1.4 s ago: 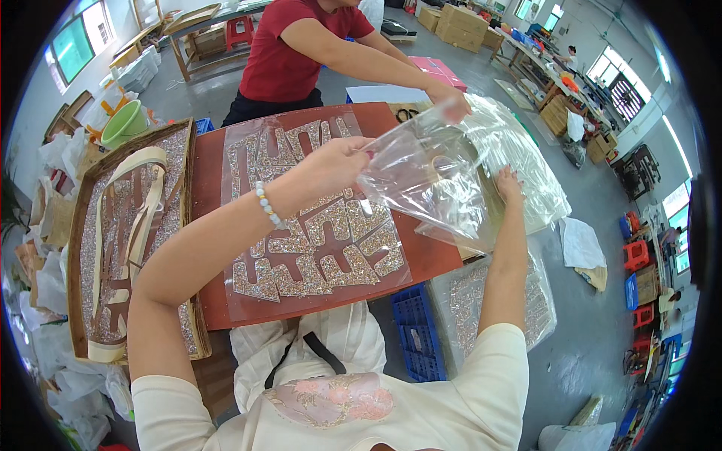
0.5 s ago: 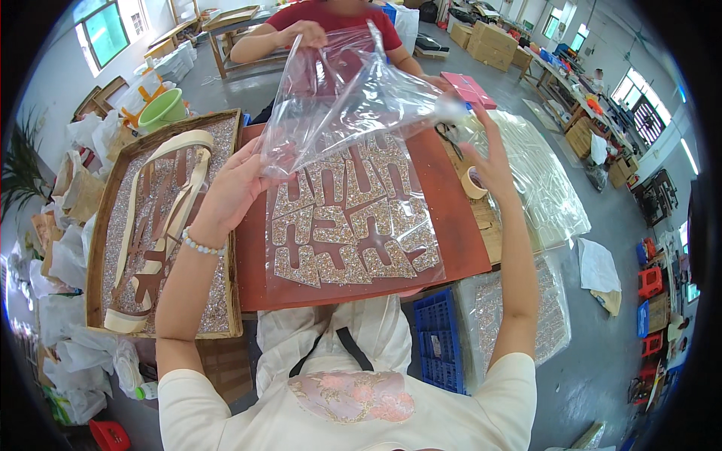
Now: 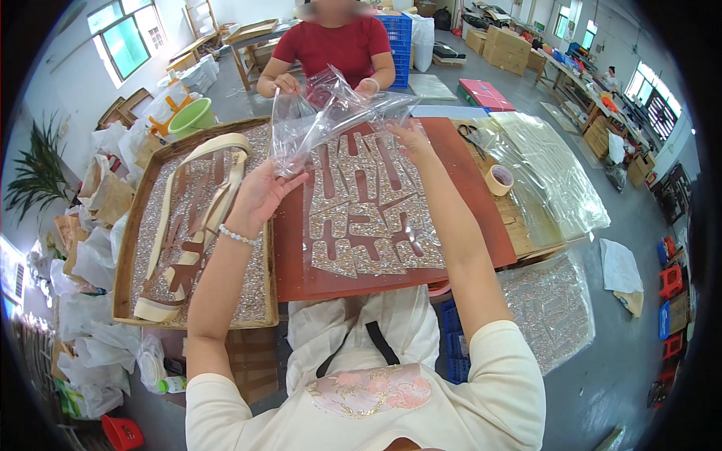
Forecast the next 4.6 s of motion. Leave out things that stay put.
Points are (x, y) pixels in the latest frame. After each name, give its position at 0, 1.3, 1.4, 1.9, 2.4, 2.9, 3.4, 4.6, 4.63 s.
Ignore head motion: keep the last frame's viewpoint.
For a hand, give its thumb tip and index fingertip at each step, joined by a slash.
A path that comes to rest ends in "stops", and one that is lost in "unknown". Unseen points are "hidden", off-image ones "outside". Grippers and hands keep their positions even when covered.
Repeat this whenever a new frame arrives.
clear plastic film sheet: (327, 115) (313, 122) (326, 115) (342, 110) (367, 144) (369, 154) (365, 159) (391, 132) (398, 132)
left hand: (278, 156)/(292, 150) (309, 159)/(304, 138) (324, 160)/(317, 139) (329, 149)/(332, 144) (321, 133)/(336, 128) (296, 140)/(317, 129) (334, 180)/(356, 172) (366, 160)/(375, 160) (371, 160)/(380, 160)
right hand: (385, 125)/(404, 121) (353, 173)/(346, 139) (338, 163)/(327, 137) (387, 135)/(388, 131) (409, 201)/(406, 199) (409, 229)/(402, 225) (412, 224)/(405, 221) (436, 186)/(438, 183) (440, 188)/(441, 185)

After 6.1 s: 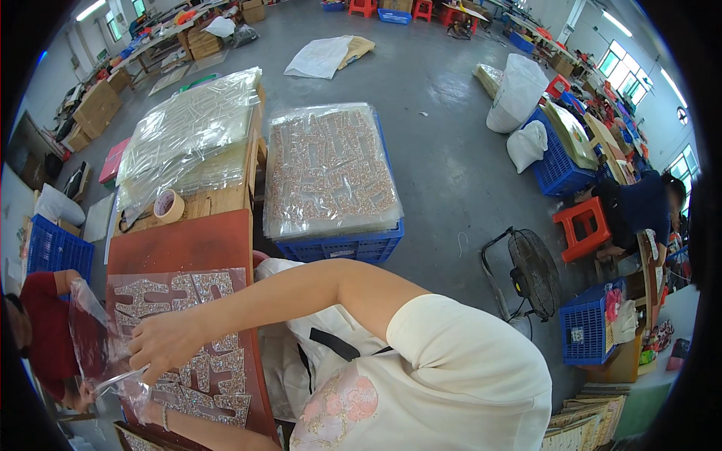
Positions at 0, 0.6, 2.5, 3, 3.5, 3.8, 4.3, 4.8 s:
clear plastic film sheet: (104, 344) (119, 386) (89, 312) (96, 339) (98, 369) (112, 372) (115, 380) (140, 378)
left hand: (132, 393)/(127, 386) (148, 420)/(145, 422) (115, 371)/(113, 365) (104, 398)/(101, 382) (117, 419)/(110, 404) (124, 406)/(115, 384) (133, 414)/(121, 389) (145, 400)/(134, 382)
right hand: (163, 373)/(156, 373) (168, 376)/(159, 377) (119, 253)/(121, 244) (124, 292)/(122, 286) (131, 319)/(128, 312) (151, 330)/(146, 326) (164, 332)/(164, 329) (197, 344)/(196, 348)

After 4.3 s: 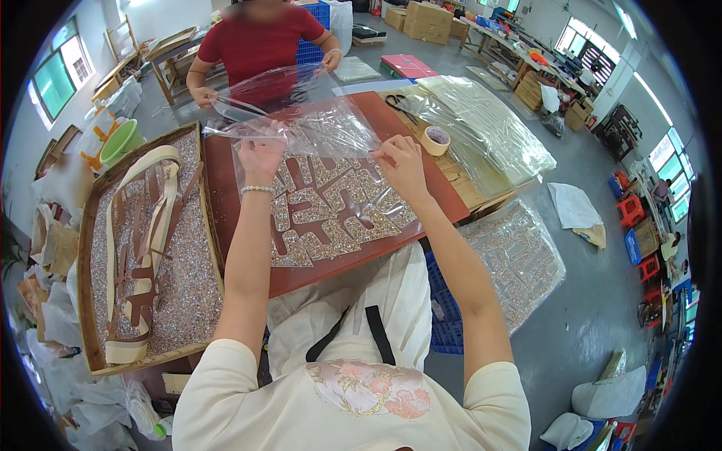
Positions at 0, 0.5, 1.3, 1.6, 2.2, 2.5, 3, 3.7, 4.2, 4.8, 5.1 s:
clear plastic film sheet: (293, 113) (307, 138) (324, 138) (298, 133) (294, 126) (294, 121) (288, 111) (311, 115) (301, 120) (293, 118) (302, 123)
left hand: (245, 135)/(267, 122) (263, 148)/(279, 136) (277, 143)/(292, 139) (299, 149)/(282, 139) (299, 121)/(271, 118) (285, 128)/(265, 124) (283, 129)/(269, 123) (315, 131)/(308, 127) (273, 132)/(266, 131) (242, 160)/(247, 159) (305, 175)/(323, 172)
right hand: (376, 156)/(380, 156) (386, 187)/(385, 187) (392, 190)/(394, 190) (373, 174)/(376, 171) (374, 157)/(377, 155) (362, 154)/(365, 152) (355, 140)/(356, 136) (383, 141)/(383, 136) (360, 154)/(368, 153) (375, 136)/(376, 132) (388, 134)/(387, 128)

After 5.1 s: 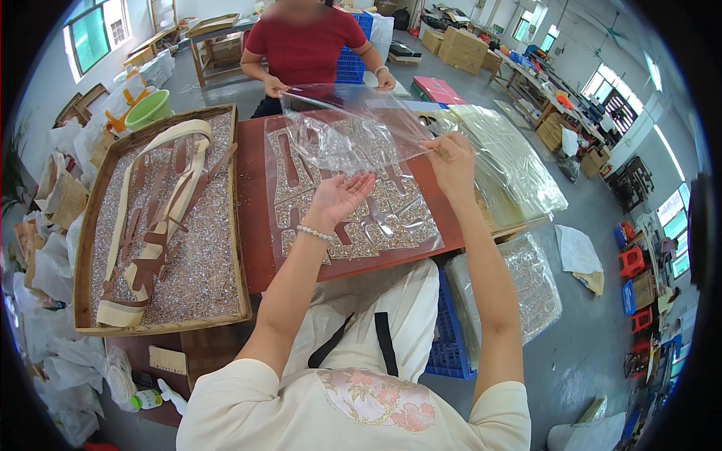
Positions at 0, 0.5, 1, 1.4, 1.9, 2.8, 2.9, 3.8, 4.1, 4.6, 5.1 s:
clear plastic film sheet: (352, 124) (343, 124) (353, 115) (360, 116) (362, 121) (351, 126) (351, 126) (351, 130) (341, 137) (373, 142) (399, 148)
left hand: (341, 174)/(358, 174) (333, 173)/(343, 167) (363, 164)/(354, 161) (372, 165)/(382, 162) (376, 161)/(385, 159) (356, 173)/(370, 163) (357, 175)/(369, 165) (350, 180)/(356, 183) (336, 189)/(341, 191) (349, 181)/(356, 185) (364, 190)/(372, 189)
right hand: (427, 149)/(428, 143) (427, 152)/(426, 145) (452, 125)/(451, 117) (463, 133)/(463, 124) (465, 147)/(465, 142) (458, 165)/(454, 157) (457, 165)/(454, 157) (446, 183)/(446, 179) (441, 188)/(440, 184) (452, 195)/(452, 192) (442, 195)/(446, 194)

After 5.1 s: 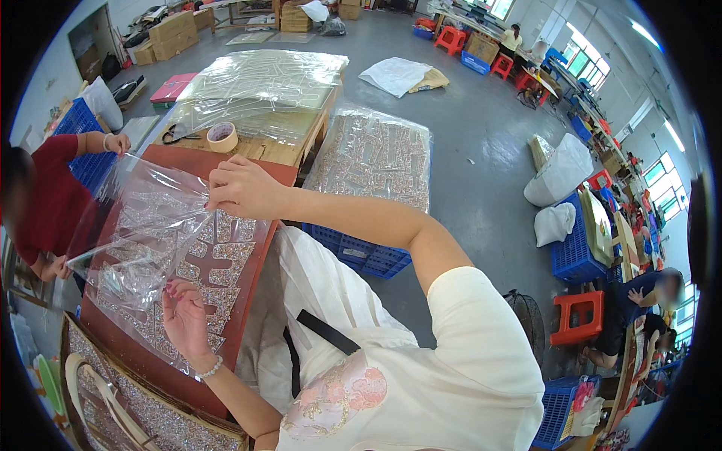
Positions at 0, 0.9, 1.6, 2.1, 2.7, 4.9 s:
clear plastic film sheet: (141, 231) (120, 266) (122, 269) (124, 272) (144, 250) (161, 259)
left hand: (168, 291)/(170, 283) (162, 308)/(163, 299) (156, 311)/(157, 301) (160, 312)/(165, 315) (166, 299)/(172, 308) (164, 328)/(168, 324)
right hand: (215, 214)/(217, 207) (212, 219)/(202, 219) (213, 217)/(204, 218) (215, 221)/(207, 224) (228, 216)/(225, 215) (238, 237)/(241, 235)

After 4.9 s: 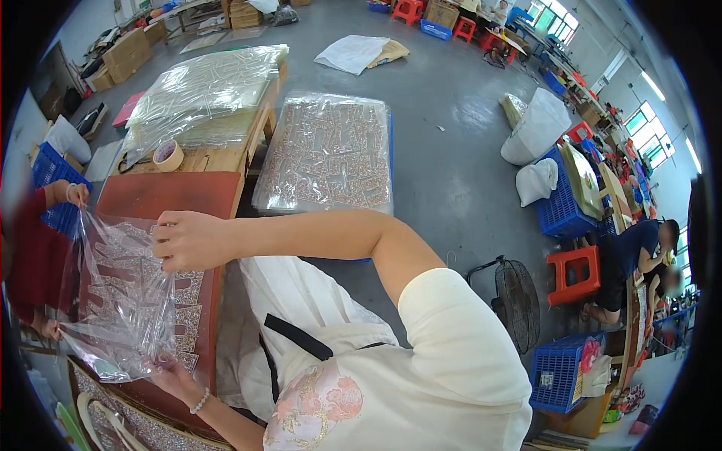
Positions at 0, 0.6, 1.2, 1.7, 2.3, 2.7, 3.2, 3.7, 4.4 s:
clear plastic film sheet: (122, 293) (113, 326) (117, 346) (107, 326) (104, 280) (106, 274) (110, 281) (118, 326) (118, 344)
left hand: (143, 354)/(147, 349) (160, 389)/(163, 385) (180, 400)/(187, 395) (134, 371)/(138, 363) (122, 352)/(122, 347) (102, 356)/(106, 347) (127, 380)/(130, 373) (160, 413)/(156, 402) (163, 427)/(160, 408)
right hand: (178, 264)/(180, 261) (188, 282)/(178, 284) (190, 277)/(168, 284) (187, 257)/(170, 268) (159, 252)/(156, 245) (163, 249)/(164, 245) (178, 237)/(177, 234) (179, 246)/(171, 247) (185, 253)/(180, 256)

